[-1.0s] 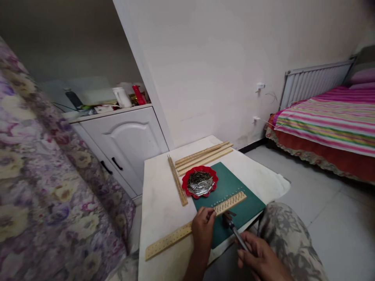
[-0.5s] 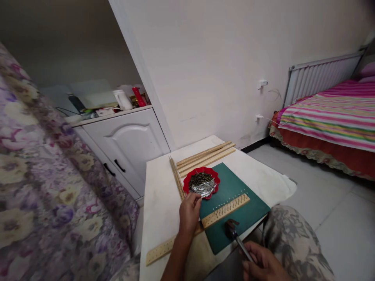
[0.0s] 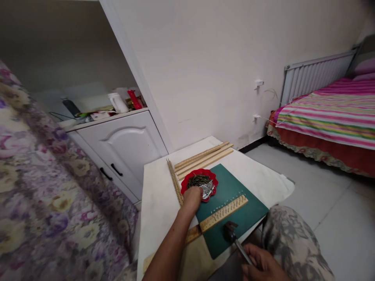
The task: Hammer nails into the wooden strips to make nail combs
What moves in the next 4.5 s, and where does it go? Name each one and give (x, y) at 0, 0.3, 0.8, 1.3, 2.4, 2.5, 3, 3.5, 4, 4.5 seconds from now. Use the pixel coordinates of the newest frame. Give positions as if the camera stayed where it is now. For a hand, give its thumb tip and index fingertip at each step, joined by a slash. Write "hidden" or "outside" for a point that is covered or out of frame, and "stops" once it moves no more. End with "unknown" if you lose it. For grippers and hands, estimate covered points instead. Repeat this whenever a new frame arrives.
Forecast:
claw hammer: (238, 245) (238, 246) (238, 246) (243, 238) (240, 247) (239, 250) (238, 248) (238, 248) (223, 232) (218, 227)
small steel nail: hidden hidden hidden (226, 249) (210, 226) (208, 220) stops
right hand: (241, 268)/(242, 266) (241, 271)/(242, 267) (241, 272)/(241, 268) (243, 259)/(242, 254) (239, 263)/(239, 262) (238, 267)/(239, 267) (238, 268)/(239, 268) (236, 269)/(238, 268) (221, 246)/(222, 244) (217, 241)/(215, 237)

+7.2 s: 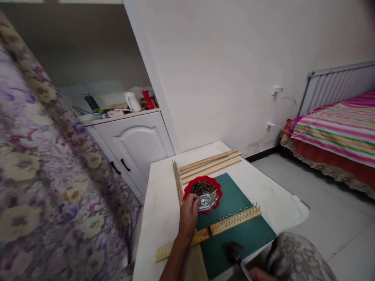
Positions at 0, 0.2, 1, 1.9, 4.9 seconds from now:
small steel nail: (199, 198) (208, 215) (250, 272) (224, 221) hidden
left hand: (199, 200)/(201, 202) (202, 211)/(201, 213) (248, 273)/(253, 278) (224, 225)/(226, 227) (205, 204)/(206, 207)

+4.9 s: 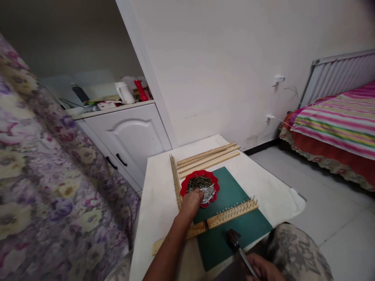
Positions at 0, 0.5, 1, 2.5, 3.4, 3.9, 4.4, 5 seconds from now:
claw hammer: hidden hidden (242, 254) (245, 246) (233, 233) (224, 227) (232, 250) (233, 254)
small steel nail: hidden (202, 192) (204, 205) (213, 215) (215, 215) (215, 216) (215, 217) hidden
left hand: (201, 198)/(202, 202) (202, 199)/(203, 201) (201, 208)/(203, 210) (213, 216)/(214, 218) (214, 217)/(216, 217) (213, 218)/(216, 220) (213, 218)/(215, 218) (192, 202)/(195, 202)

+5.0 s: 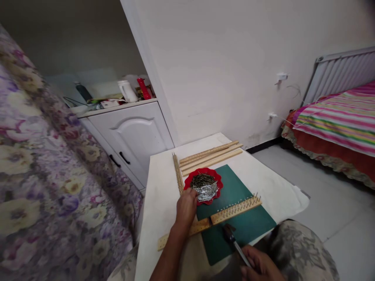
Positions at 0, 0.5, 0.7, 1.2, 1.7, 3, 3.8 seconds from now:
claw hammer: (237, 247) (240, 242) (242, 240) (245, 235) (254, 239) (252, 239) (232, 229)
small steel nail: hidden hidden (201, 190) (230, 236) (250, 260) (220, 215) (219, 216)
left hand: (196, 198)/(199, 198) (199, 195)/(201, 197) (201, 195)/(202, 197) (224, 234)/(226, 239) (248, 261)/(246, 264) (218, 217)/(222, 219) (218, 220)/(221, 223)

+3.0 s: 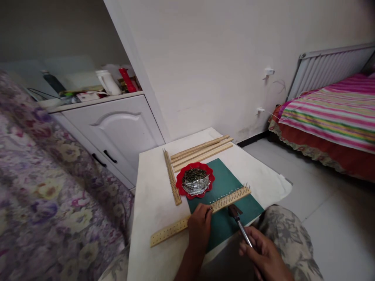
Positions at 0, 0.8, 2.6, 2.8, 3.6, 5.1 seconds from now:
claw hammer: (241, 227) (223, 220) hidden hidden (240, 230) (235, 236)
small steel nail: hidden hidden hidden (200, 185) (234, 248) (208, 205)
left hand: (210, 210)/(213, 211) (209, 212)/(213, 215) (200, 186)/(201, 188) (200, 189)/(202, 191) (230, 252)/(234, 256) (206, 207)/(210, 208)
right hand: (240, 241)/(239, 239) (222, 235)/(222, 237) unknown

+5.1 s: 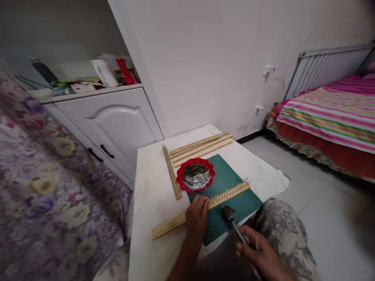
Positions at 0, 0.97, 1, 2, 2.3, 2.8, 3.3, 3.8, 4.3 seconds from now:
claw hammer: (236, 228) (217, 212) (217, 212) (233, 230) (233, 230) (237, 220) (238, 238) stops
small steel nail: hidden hidden hidden hidden (200, 175) (208, 199) (206, 204) (210, 202) (211, 202)
left hand: (207, 201)/(211, 202) (206, 204)/(209, 206) (206, 204)/(209, 206) (203, 175)/(202, 178) (199, 179)/(199, 182) (209, 203)/(210, 199) (206, 207)/(207, 208) (210, 204)/(212, 205) (210, 204)/(212, 205)
right hand: (234, 242)/(236, 245) (216, 223)/(216, 222) (216, 223)/(216, 222) (234, 247)/(232, 246) (234, 247)/(232, 246) (235, 235)/(236, 232) (237, 251)/(240, 252) (238, 254)/(241, 255) (238, 254)/(242, 255)

